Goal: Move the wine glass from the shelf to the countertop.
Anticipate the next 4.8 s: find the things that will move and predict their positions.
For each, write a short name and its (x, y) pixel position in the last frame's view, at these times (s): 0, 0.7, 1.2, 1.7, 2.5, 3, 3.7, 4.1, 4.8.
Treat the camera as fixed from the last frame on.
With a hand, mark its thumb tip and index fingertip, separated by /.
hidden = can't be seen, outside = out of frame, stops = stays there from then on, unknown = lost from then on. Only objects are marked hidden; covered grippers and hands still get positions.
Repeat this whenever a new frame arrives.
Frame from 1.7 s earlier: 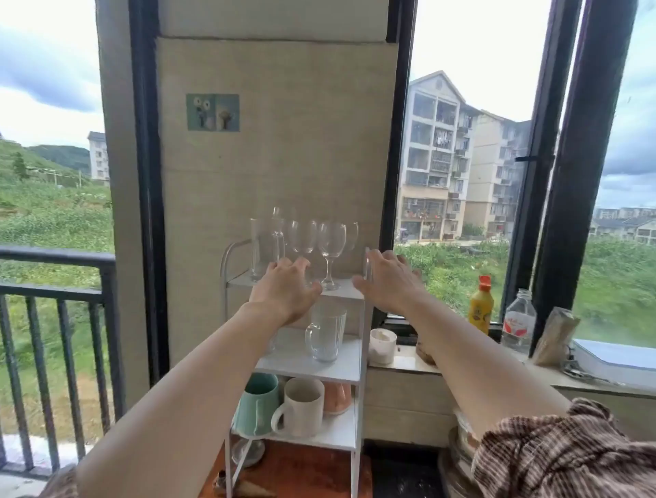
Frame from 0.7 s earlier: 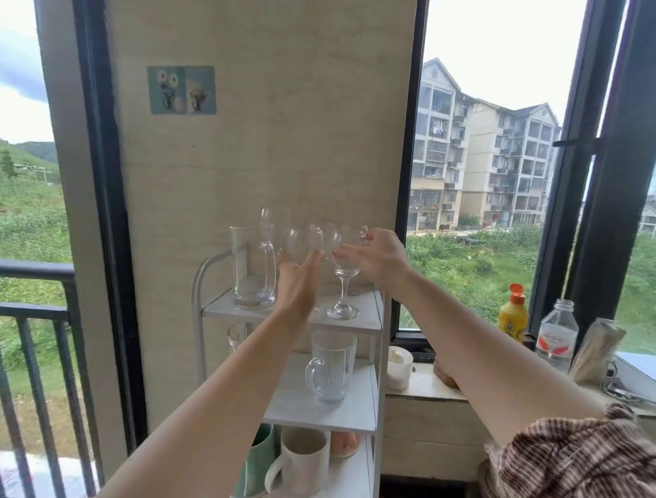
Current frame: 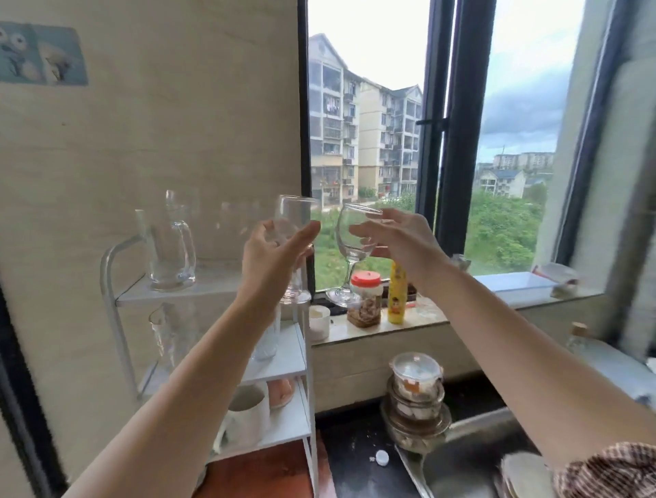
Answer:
small wine glass: (295, 234) outside outside hidden outside outside outside outside hidden
small wine glass: (355, 244) outside hidden hidden hidden hidden hidden hidden hidden
left hand: (323, 228)/(294, 219) outside unknown
right hand: (347, 230)/(360, 218) outside unknown

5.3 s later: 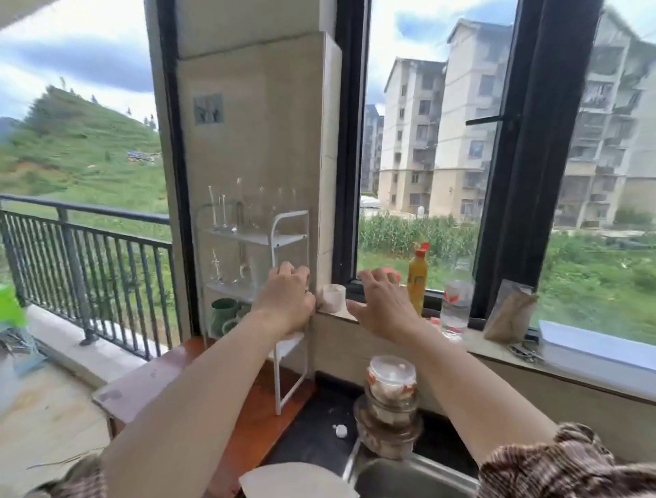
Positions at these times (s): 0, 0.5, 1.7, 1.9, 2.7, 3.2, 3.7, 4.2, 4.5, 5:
small wine glass: hidden (252, 197) (258, 182) (261, 169) outside hidden hidden hidden hidden hidden
small wine glass: hidden (269, 198) (283, 182) (287, 174) outside hidden hidden hidden hidden hidden
left hand: (308, 289)/(307, 274) (246, 219)/(247, 210) (264, 182)/(254, 171) (266, 170)/(256, 161) outside/(603, 440) unknown
right hand: (348, 299)/(360, 274) (273, 217)/(286, 204) (273, 173)/(294, 171) (281, 166)/(296, 165) outside unknown

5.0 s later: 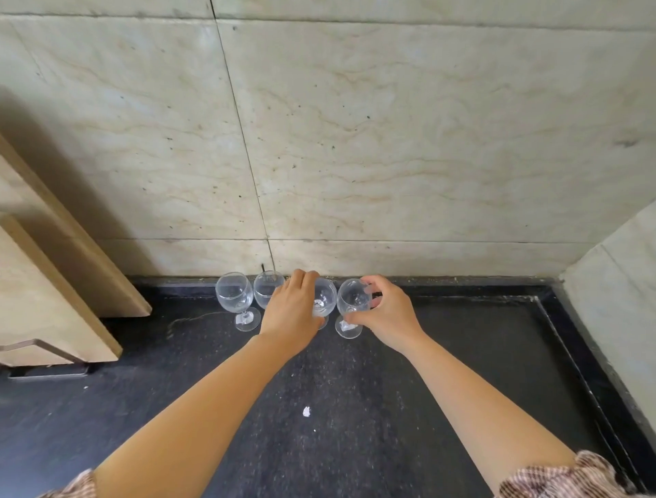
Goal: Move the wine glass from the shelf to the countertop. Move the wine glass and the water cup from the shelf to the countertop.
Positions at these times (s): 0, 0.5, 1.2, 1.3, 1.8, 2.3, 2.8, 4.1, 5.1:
left hand: (322, 313)/(318, 274) (321, 305)/(312, 264) (319, 304)/(302, 252) (308, 302)/(289, 255) outside unknown
right hand: (341, 316)/(356, 283) (338, 306)/(350, 272) (339, 299)/(352, 261) (332, 295)/(342, 260) (74, 434)/(99, 377) unknown

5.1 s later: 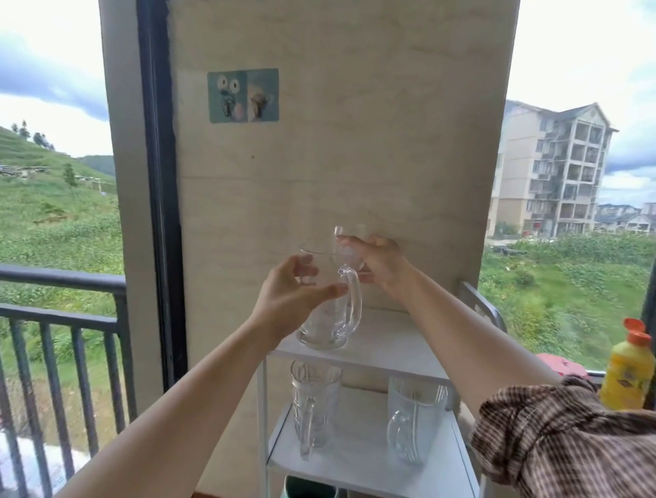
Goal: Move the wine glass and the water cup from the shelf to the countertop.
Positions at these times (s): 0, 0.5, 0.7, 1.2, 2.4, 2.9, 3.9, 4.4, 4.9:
large wine glass: (351, 255) (440, 250) (583, 278) hidden hidden hidden hidden hidden hidden
tall plain glass mug: (326, 300) (375, 300) (510, 341) hidden hidden hidden hidden hidden hidden
left hand: (347, 285)/(315, 257) (408, 289)/(360, 250) (549, 319)/(477, 260) unknown
right hand: (333, 238)/(349, 248) (424, 216)/(430, 236) (576, 237)/(555, 252) unknown

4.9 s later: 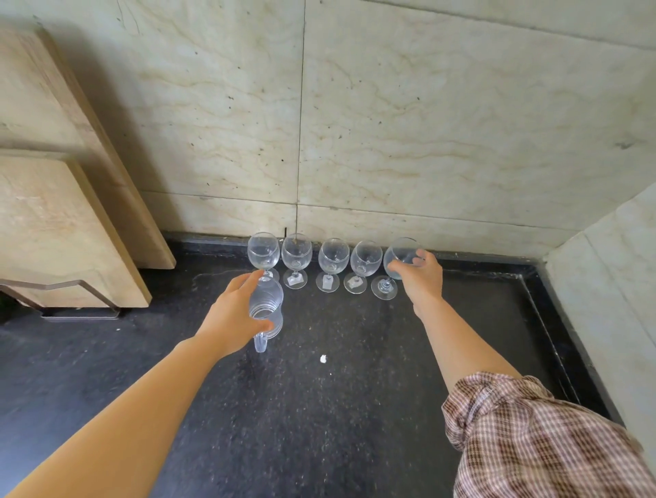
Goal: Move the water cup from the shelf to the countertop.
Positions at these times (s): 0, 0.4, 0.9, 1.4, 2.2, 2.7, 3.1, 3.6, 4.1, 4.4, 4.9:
left hand: (275, 322)/(261, 267) (274, 319)/(263, 264) (230, 313)/(208, 276) outside unknown
right hand: (390, 263)/(414, 251) (385, 279)/(405, 267) (287, 295)/(303, 273) outside unknown

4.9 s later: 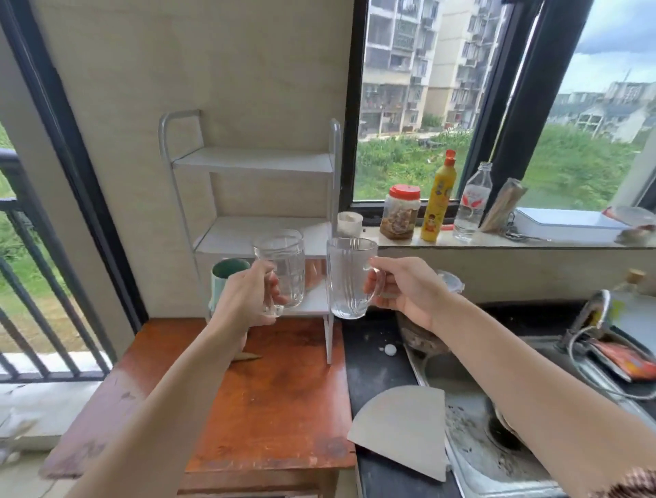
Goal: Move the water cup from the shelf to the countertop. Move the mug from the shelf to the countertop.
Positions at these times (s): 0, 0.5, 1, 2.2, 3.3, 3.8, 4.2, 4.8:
dimpled glass mug: (280, 269) (585, 426) outside hidden hidden hidden hidden hidden
ribbed glass mug: (352, 277) outside outside hidden hidden hidden hidden hidden
left hand: (269, 266)/(278, 281) (595, 418)/(612, 450) outside unknown
right hand: (366, 261)/(367, 276) outside outside unknown

